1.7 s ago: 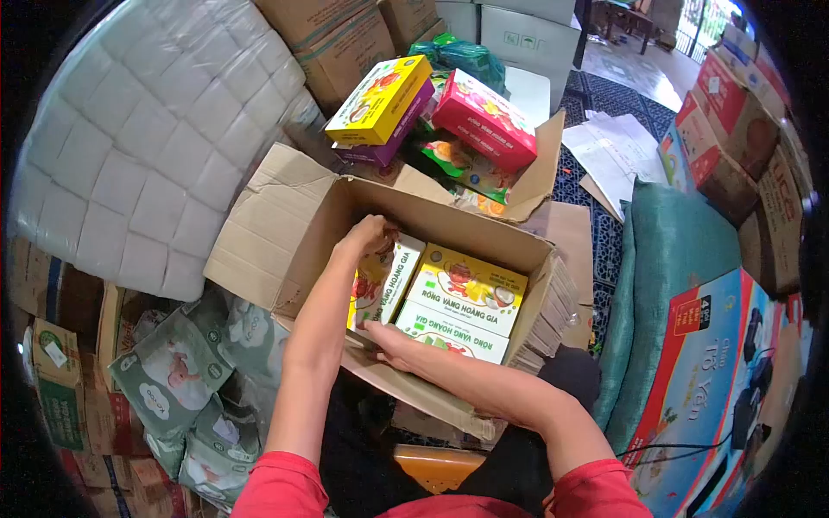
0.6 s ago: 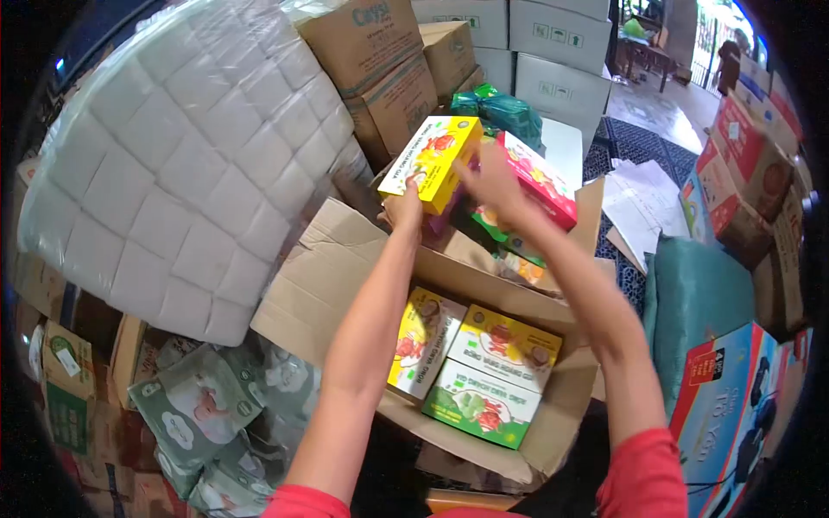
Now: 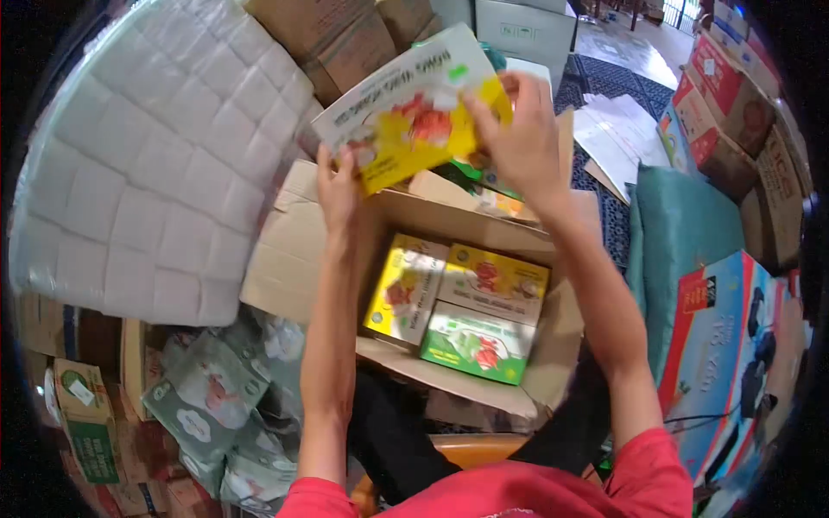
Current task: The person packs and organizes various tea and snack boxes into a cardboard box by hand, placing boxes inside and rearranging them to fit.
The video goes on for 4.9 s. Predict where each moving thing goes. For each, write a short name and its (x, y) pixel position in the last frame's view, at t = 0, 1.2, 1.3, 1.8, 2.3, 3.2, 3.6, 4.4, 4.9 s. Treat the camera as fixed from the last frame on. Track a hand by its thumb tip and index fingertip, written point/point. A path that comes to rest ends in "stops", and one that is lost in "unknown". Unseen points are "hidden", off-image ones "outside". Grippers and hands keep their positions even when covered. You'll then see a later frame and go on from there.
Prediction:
yellow and white snack box: (412, 113) (498, 278) stops
purple and white snack box: (421, 146) (421, 146) (421, 146) (414, 128) (400, 114) (439, 195) (450, 317) (490, 349) (476, 346)
left hand: (345, 150)/(348, 139) (467, 268)/(451, 261) (467, 270)/(451, 266) (371, 146)/(374, 144) (379, 131)/(366, 132) (365, 220)/(347, 191) (404, 273)/(380, 272) (449, 324)/(438, 323) (446, 307)/(437, 288)
right hand: (472, 100)/(507, 81) (514, 294)/(537, 284) (513, 297)/(536, 288) (471, 292)/(485, 260) (456, 255)/(457, 233) (484, 160)/(508, 163) (484, 318)/(506, 308) (515, 335)/(532, 315) (507, 335)/(515, 313)

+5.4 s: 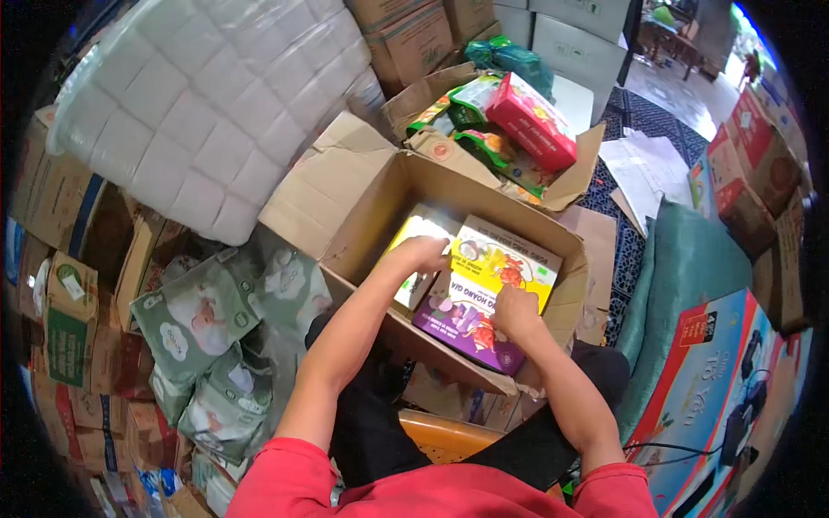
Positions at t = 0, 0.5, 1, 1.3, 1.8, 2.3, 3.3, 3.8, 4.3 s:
red and white snack box: (531, 120) (531, 120) (534, 121) (514, 126) (424, 215) (404, 243) (419, 246) stops
left hand: (444, 261)/(443, 248) (493, 118)/(493, 117) (513, 99)/(500, 105) (460, 112)/(464, 112) (370, 217)/(378, 226) (379, 248)/(393, 245) (450, 204)/(417, 185) (511, 98)/(486, 95) (495, 109)/(488, 107)
right hand: (497, 316)/(508, 302) (480, 230)/(476, 222) (554, 168)/(557, 167) (575, 154)/(572, 149) (478, 199)/(479, 174) (436, 241)/(436, 205) (455, 247)/(446, 236) (541, 172)/(539, 159) (546, 162)/(557, 158)

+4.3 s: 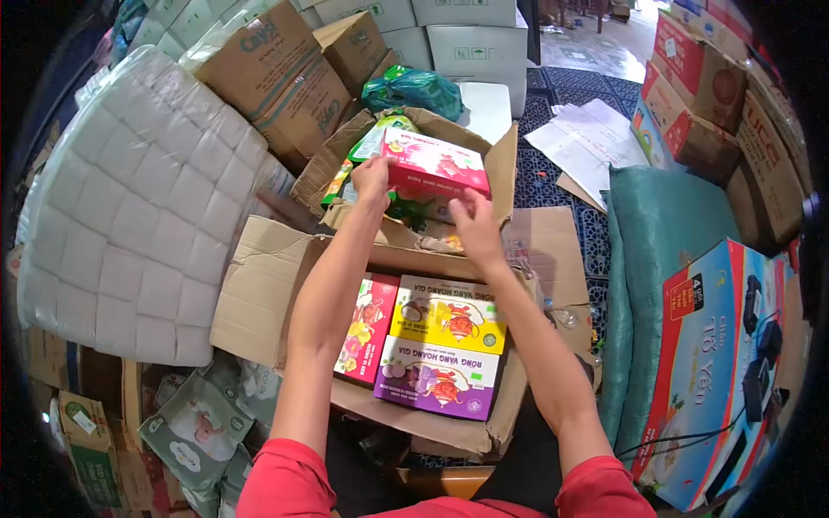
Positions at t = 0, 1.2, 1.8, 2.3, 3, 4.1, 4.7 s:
red and white snack box: (435, 166) (426, 322) (441, 312) (430, 327) stops
left hand: (393, 157)/(387, 157) (383, 320)/(355, 317) (405, 316)/(383, 301) outside outside outside outside
right hand: (452, 203)/(467, 190) (479, 321)/(495, 322) (478, 316)/(491, 291) (524, 237)/(523, 229) (543, 215)/(541, 209) (541, 221)/(540, 214) (533, 225)/(533, 218)

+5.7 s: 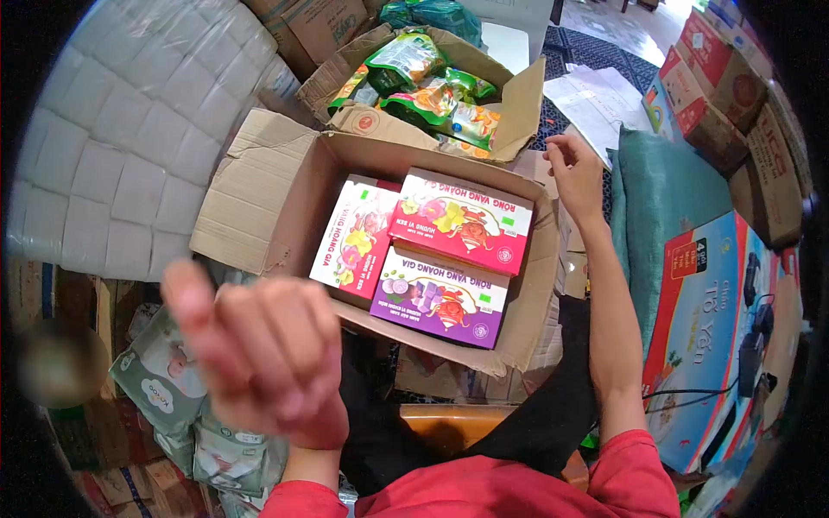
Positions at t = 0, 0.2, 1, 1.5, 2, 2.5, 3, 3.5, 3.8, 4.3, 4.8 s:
yellow and white snack box: hidden hidden hidden (509, 212) (509, 212) (509, 212) (509, 212) (458, 233) (465, 230) (458, 213) (415, 125)
red and white snack box: (461, 220) (461, 220) (451, 243) (363, 178) (440, 55) (466, 74) stops
left hand: (205, 344)/(194, 295) (404, 208)/(398, 166) (411, 223)/(386, 220) (291, 203)/(262, 167) (401, 27)/(396, 20) (438, 48)/(422, 47) (373, 123)/(369, 118) (417, 212)/(406, 182) (432, 220)/(415, 188) (397, 205)/(371, 163) (339, 112)/(309, 72)
right hand: (552, 145)/(550, 143) (520, 173)/(521, 165) (498, 256)/(543, 214) (438, 227)/(470, 182) (483, 146)/(478, 143) (448, 191)/(452, 186) (451, 230)/(460, 224) (505, 247)/(511, 233) (485, 249)/(515, 212) (503, 243)/(556, 191) (507, 133)/(518, 111)

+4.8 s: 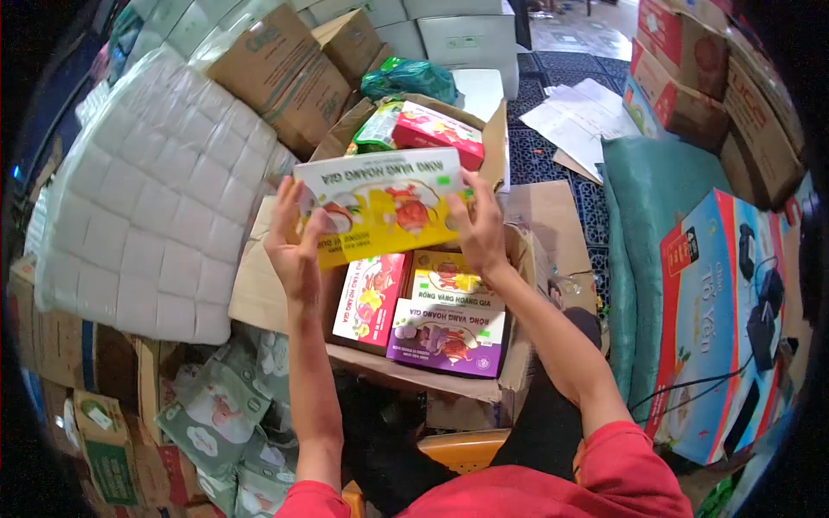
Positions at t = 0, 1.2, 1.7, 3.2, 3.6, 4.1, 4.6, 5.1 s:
yellow and white snack box: (383, 205) (424, 170) stops
purple and white snack box: (446, 338) (446, 338) (441, 336) (402, 286) (366, 243) (420, 123) (445, 116) (444, 124)
left hand: (321, 212)/(296, 181) (376, 168)/(364, 158) (402, 294)/(407, 287) (333, 259)/(329, 226) (288, 238)/(295, 227) (355, 107)/(356, 95) (420, 97)/(397, 86) (415, 112)/(404, 109)
right hand: (452, 197)/(465, 172) (456, 184)/(456, 188) (474, 334)/(497, 308) (469, 265)/(474, 273) (449, 226)/(440, 213) (486, 179)/(490, 160) (455, 221)/(469, 193) (415, 265)/(419, 243)

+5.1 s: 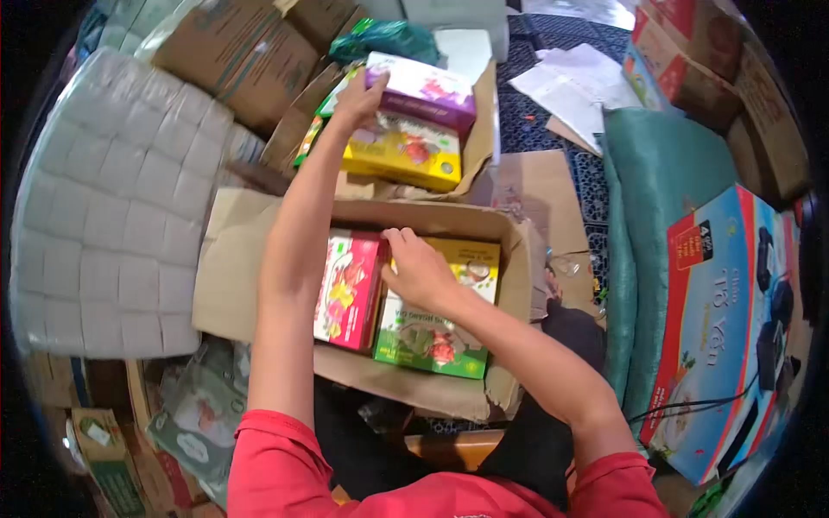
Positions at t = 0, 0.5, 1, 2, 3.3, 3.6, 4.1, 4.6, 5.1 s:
red and white snack box: (347, 289) (343, 289) (357, 302) (344, 169) (399, 153) stops
left hand: (384, 76)/(372, 73) (332, 272)/(315, 267) (323, 278)/(317, 301) (260, 200)/(279, 189) outside outside outside (312, 281)/(322, 258) (410, 255)/(394, 247)
right hand: (386, 265)/(390, 237) (352, 320)/(360, 310) (371, 317)/(384, 287) (427, 215)/(432, 171) (407, 278)/(404, 269) (408, 279)/(405, 269) (411, 280)/(406, 270) (469, 281)/(479, 276) (454, 287)/(485, 260)

